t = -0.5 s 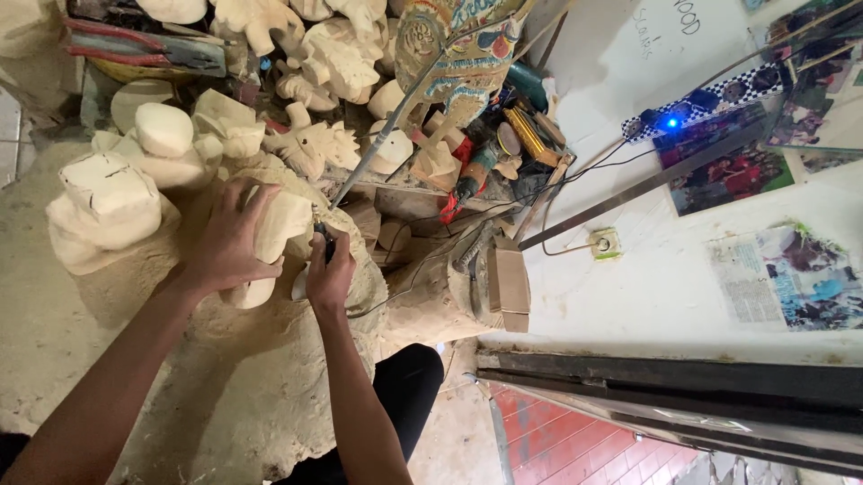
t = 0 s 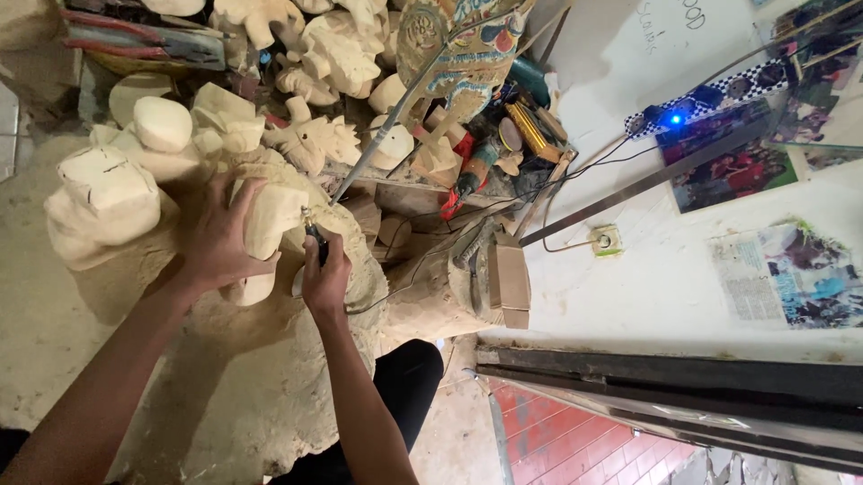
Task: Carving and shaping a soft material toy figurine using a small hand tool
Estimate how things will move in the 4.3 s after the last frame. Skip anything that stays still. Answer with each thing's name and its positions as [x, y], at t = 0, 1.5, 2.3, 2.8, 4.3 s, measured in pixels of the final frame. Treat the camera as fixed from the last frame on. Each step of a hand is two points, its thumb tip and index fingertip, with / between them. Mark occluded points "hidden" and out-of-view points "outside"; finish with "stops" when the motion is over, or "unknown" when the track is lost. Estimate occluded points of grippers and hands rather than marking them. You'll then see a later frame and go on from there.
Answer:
left hand: [279, 258]/[264, 174] [282, 288]/[283, 207] [281, 283]/[289, 206] [281, 284]/[289, 208] [292, 288]/[279, 189]

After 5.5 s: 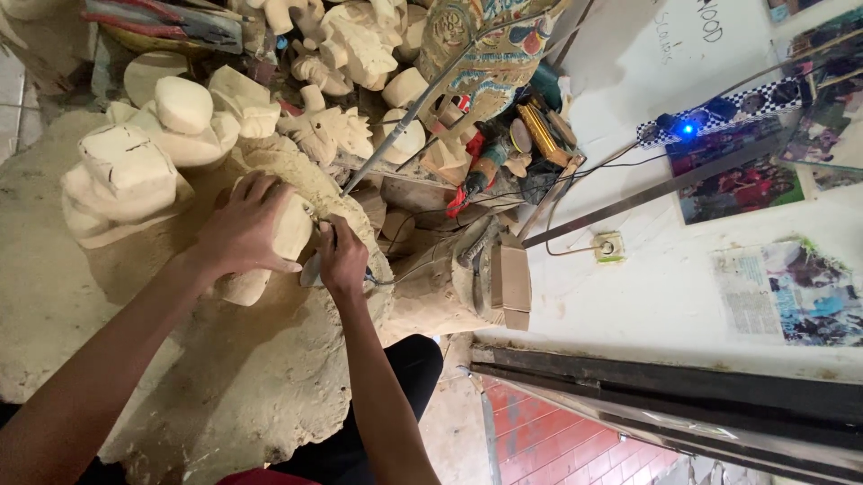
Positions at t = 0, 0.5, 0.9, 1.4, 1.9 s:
right hand: [324, 224]/[325, 219] [320, 227]/[322, 222] [333, 217]/[332, 213] [319, 239]/[321, 236] [316, 240]/[317, 236]

